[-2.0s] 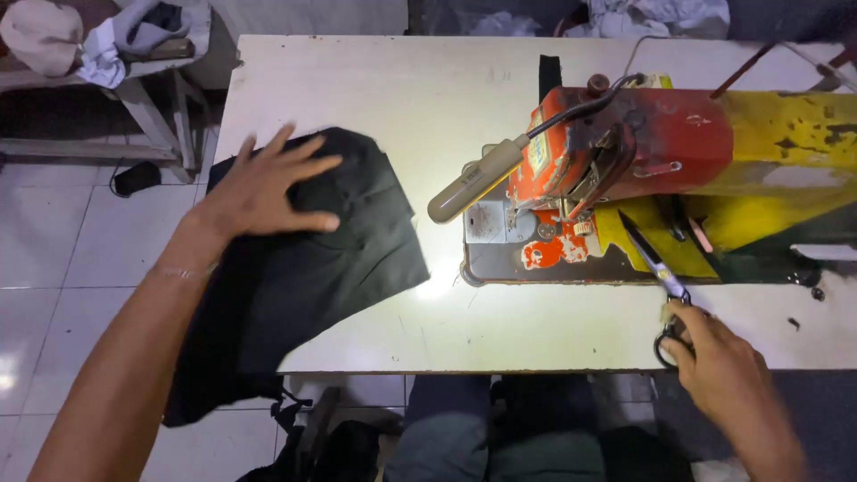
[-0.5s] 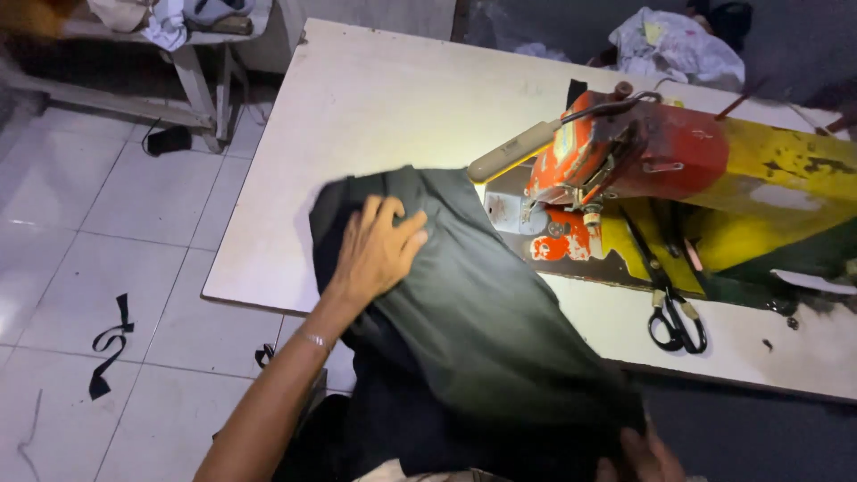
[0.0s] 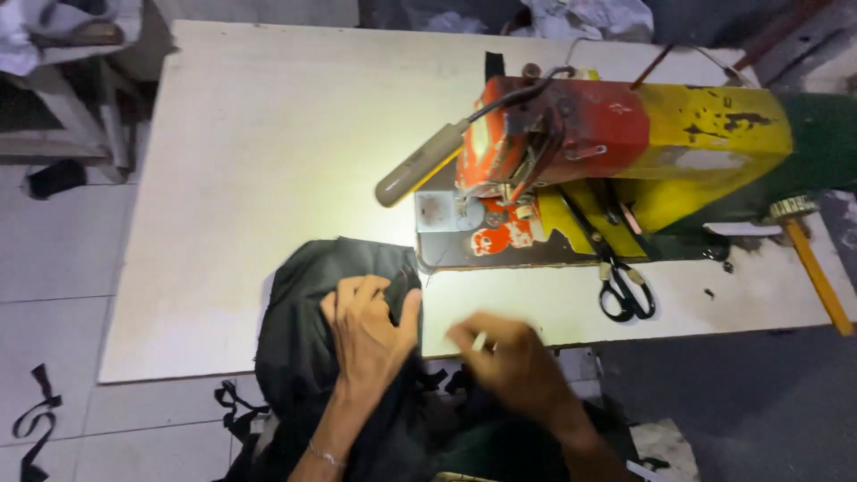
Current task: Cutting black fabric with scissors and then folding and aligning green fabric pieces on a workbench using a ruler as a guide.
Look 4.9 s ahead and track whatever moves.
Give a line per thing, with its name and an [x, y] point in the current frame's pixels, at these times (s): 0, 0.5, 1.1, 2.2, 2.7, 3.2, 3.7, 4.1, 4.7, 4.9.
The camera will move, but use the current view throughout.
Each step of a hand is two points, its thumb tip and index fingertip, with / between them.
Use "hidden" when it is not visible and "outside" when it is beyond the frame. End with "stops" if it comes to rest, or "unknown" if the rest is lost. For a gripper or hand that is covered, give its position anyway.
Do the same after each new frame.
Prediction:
dark fabric trouser panel: [341, 368] [373, 342] [384, 333] [386, 298] [391, 304] [394, 293] [390, 307] [398, 291] [402, 286] [402, 285]
left hand: [421, 295]/[395, 310] [406, 275]/[413, 244] [469, 316]/[463, 276] [469, 278]/[460, 216] [477, 270]/[459, 206] [455, 266]/[466, 237] [449, 266]/[457, 236] [457, 250]/[459, 226] [462, 235]/[470, 221] [460, 237]/[469, 222]
right hand: [445, 336]/[449, 341] [496, 235]/[496, 229] [472, 262]/[466, 241] [488, 222]/[492, 200] [489, 225]/[499, 204] [446, 336]/[452, 312] [439, 338]/[445, 328] [446, 321]/[456, 311] [456, 307]/[459, 293] [458, 305]/[461, 291]

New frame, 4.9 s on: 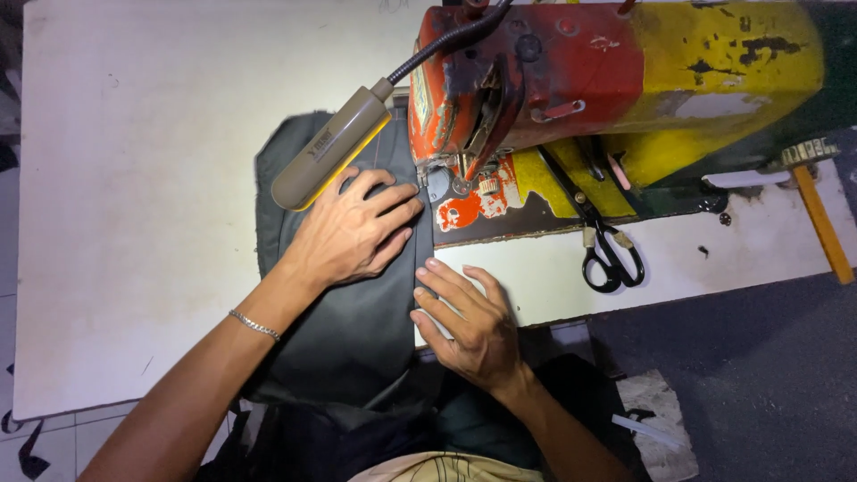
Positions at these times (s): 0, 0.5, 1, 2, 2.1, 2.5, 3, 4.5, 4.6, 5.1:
dark fabric trouser panel: [341, 295] [334, 296] [337, 289] [338, 291] [337, 292] [336, 282] [344, 261] [345, 246] [345, 248] [341, 254]
left hand: [408, 228]/[419, 209] [401, 224]/[412, 206] [404, 215]/[413, 199] [399, 207]/[405, 191] [399, 206]/[405, 189] [395, 199]/[398, 181] [424, 230]/[421, 159] [410, 145]/[395, 89] [404, 140]/[394, 87] [366, 389]/[368, 352]
right hand: [410, 313]/[413, 296] [404, 315]/[409, 292] [407, 309]/[412, 284] [405, 307]/[411, 277] [405, 306]/[411, 276] [408, 297]/[414, 272] [420, 299]/[426, 276] unknown

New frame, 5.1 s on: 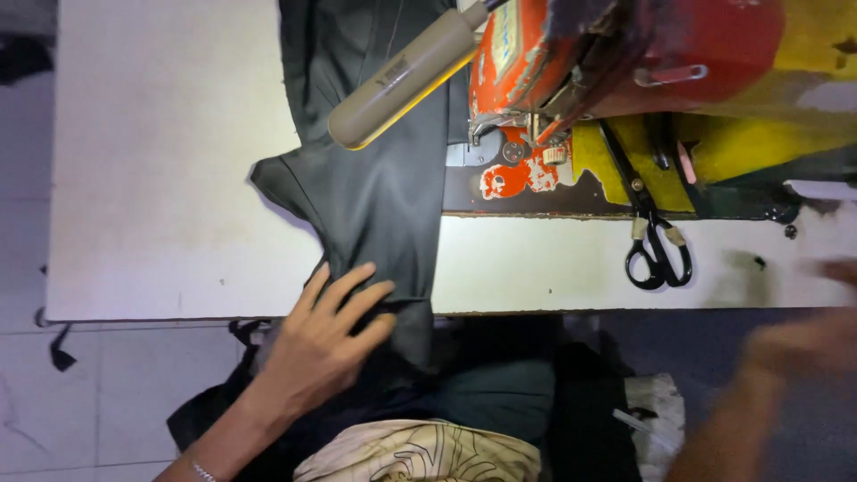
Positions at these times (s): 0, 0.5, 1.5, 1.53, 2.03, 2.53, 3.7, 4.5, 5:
dark fabric trouser panel: [368, 208] [223, 172] [264, 173] [265, 170] [262, 111] [218, 103] [252, 145] [292, 103] [294, 89]
right hand: [694, 327]/[703, 269] [414, 284]/[427, 239] [452, 237]/[469, 209] [453, 231]/[470, 203] [470, 188]/[477, 151] [482, 194]/[488, 160] [471, 242]/[466, 227] [468, 244]/[468, 215] [488, 236]/[482, 221]

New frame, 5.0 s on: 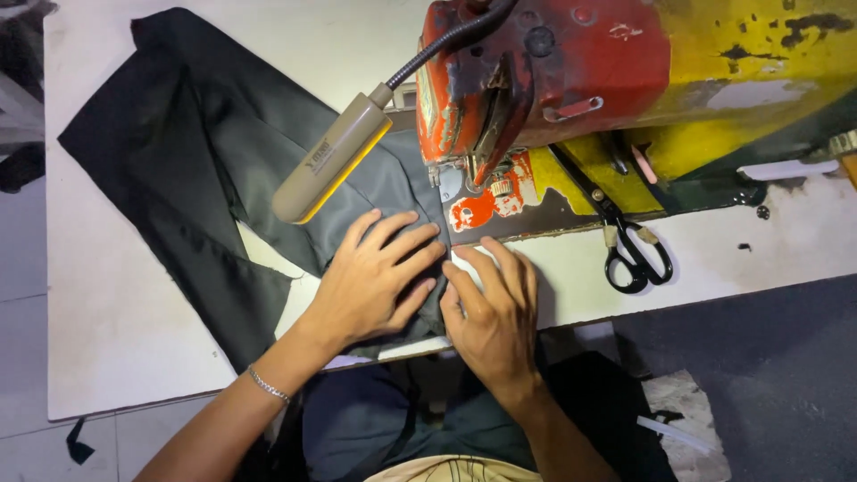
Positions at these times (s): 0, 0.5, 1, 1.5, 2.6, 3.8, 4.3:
dark fabric trouser panel: [248, 181] [225, 171] [242, 169] [227, 162] stops
left hand: [432, 281]/[444, 244] [412, 264]/[429, 236] [439, 270]/[440, 224] [428, 268]/[431, 219] [422, 255]/[422, 220] [419, 249]/[428, 204] [421, 243]/[430, 197]
right hand: [455, 280]/[446, 267] [432, 314]/[429, 290] [449, 222]/[440, 197] [442, 232]/[438, 200] [434, 244]/[432, 209] [425, 261]/[424, 231] [418, 273]/[424, 236]

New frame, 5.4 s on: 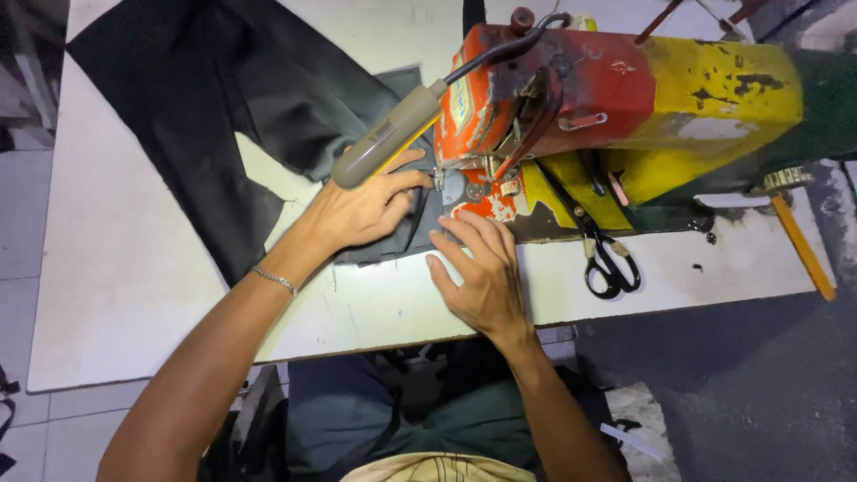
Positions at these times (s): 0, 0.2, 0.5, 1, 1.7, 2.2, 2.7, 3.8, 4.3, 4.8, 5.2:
black-handled scissors: [591, 230] [591, 230] [591, 230] [591, 230] [591, 230] [591, 230] [591, 230] [508, 298] [638, 225] stops
dark fabric trouser panel: [248, 120] [253, 118] [261, 117] [261, 111] [262, 98] [245, 90] [205, 130] [172, 296] [230, 285] [160, 259] [193, 255]
left hand: [407, 195]/[421, 188] [415, 221]/[419, 196] [412, 211]/[433, 188] [424, 213]/[434, 188] [418, 180]/[421, 146] [407, 153]/[401, 94] [363, 175]/[345, 116] [197, 308]/[99, 259] [291, 274]/[200, 228] [96, 200]/[78, 163] [159, 156]/[166, 128]
right hand: [429, 257]/[431, 237] [434, 262]/[438, 241] [441, 257]/[460, 213] [422, 266]/[432, 242] [419, 247]/[445, 235] unknown

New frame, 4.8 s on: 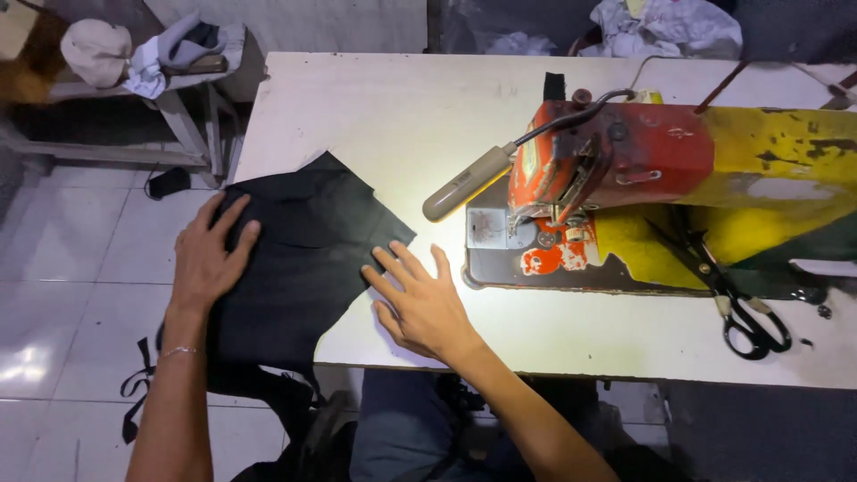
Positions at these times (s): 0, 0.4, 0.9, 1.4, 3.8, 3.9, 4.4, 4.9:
dark fabric trouser panel: [288, 268] [309, 268] [283, 274] [300, 274] [353, 290] [354, 288] [364, 271] [370, 268]
left hand: [255, 222]/[248, 196] [298, 194]/[305, 175] [289, 216]/[284, 188] [383, 190]/[392, 156] [492, 321]/[490, 261] [441, 283]/[435, 245] [361, 219]/[345, 181] [445, 237]/[439, 197]
right hand: [376, 303]/[362, 269] [359, 348]/[361, 303] [350, 377]/[356, 326] [371, 384]/[376, 355] [564, 301]/[570, 282] [498, 302]/[501, 281] [509, 270]/[526, 234] [513, 277]/[533, 236]

